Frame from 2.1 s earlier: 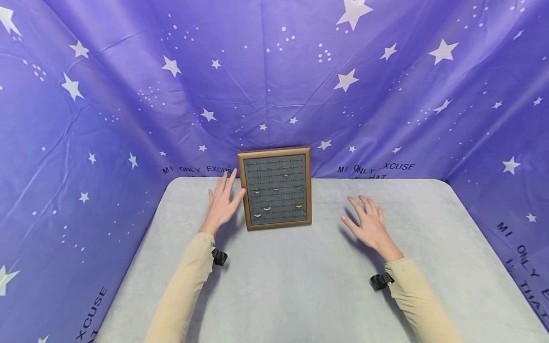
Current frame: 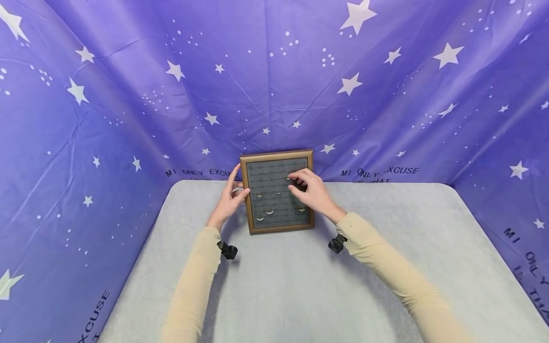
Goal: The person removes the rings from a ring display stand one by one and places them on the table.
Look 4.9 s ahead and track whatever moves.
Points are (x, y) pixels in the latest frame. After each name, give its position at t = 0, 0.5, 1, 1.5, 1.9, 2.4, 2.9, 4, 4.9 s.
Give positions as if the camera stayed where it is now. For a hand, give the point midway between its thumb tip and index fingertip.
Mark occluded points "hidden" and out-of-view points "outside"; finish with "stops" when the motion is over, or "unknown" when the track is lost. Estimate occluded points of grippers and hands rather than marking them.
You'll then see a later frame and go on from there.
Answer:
thin metal ring: (289, 179) (287, 181) (288, 181) (297, 185) (308, 189) (324, 191) (338, 198) (353, 211) (352, 217)
right hand: (293, 182) (290, 182) (293, 181) (302, 186) (313, 190) (330, 192) (344, 198) (360, 212) (361, 216)

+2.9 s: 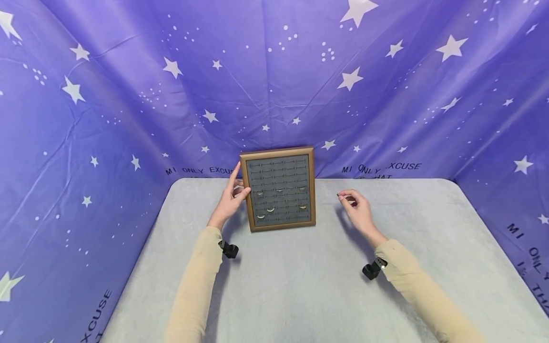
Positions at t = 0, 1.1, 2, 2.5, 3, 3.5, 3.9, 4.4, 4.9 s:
thin metal ring: (339, 195) (354, 208) (353, 214) hidden hidden hidden (354, 213) stops
right hand: (345, 196) (361, 209) (362, 213) (357, 211) (347, 207) (325, 202) (306, 198) (283, 195) (269, 194)

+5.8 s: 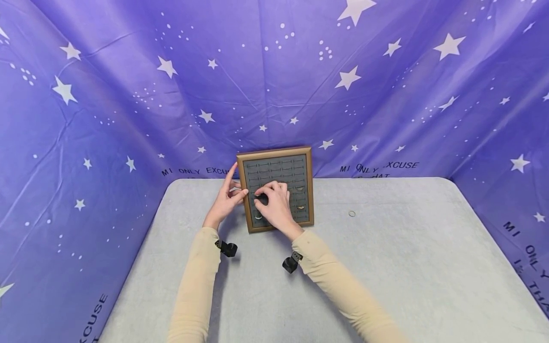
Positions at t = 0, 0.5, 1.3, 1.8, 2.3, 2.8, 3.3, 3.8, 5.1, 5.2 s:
gold ring: (256, 196) (257, 197) (267, 201) (275, 207) (289, 212) (302, 214) (319, 216) (339, 216) (366, 214) (366, 213)
right hand: (258, 198) (259, 198) (271, 202) (278, 208) (293, 213) (306, 215) (323, 217) (344, 217) (373, 215) (374, 213)

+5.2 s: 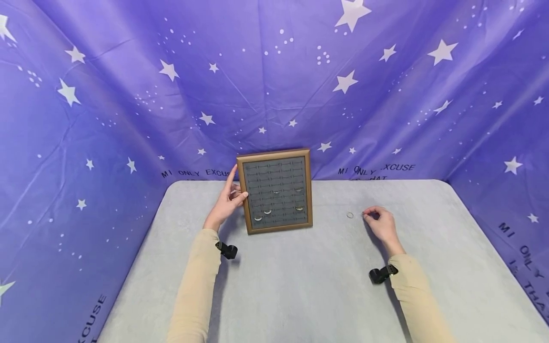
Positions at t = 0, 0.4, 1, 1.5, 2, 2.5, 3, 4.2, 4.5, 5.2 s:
right hand: (371, 215) (373, 216) (378, 216) (371, 213) (343, 207) (326, 202) (306, 199) (284, 196) stops

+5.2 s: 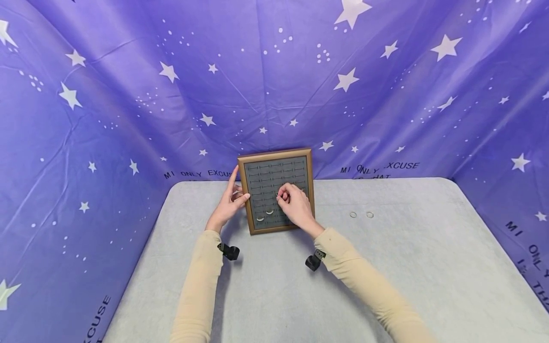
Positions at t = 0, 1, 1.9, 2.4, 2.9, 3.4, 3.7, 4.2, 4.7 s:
thin silver ring: (278, 196) (287, 208) (314, 216) (335, 215) (349, 216) (368, 216) (374, 215) (383, 215) (387, 216)
right hand: (283, 197) (291, 209) (318, 218) (340, 217) (355, 217) (372, 218) (381, 216) (390, 215) (394, 215)

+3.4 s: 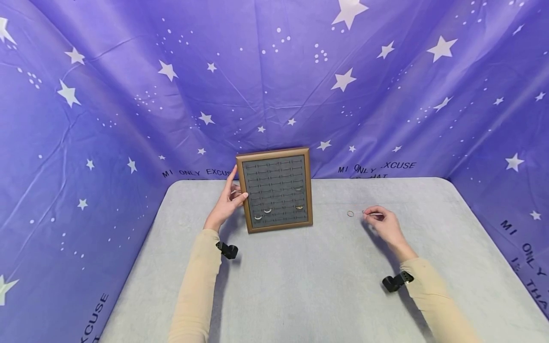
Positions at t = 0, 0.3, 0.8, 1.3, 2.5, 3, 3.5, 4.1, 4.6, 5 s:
thin silver ring: (365, 214) (371, 214) (380, 214) (383, 215) hidden hidden (383, 214) stops
right hand: (369, 217) (378, 215) (387, 214) (391, 214) (378, 209) (358, 204) (339, 200) (321, 198) (310, 196) (304, 194)

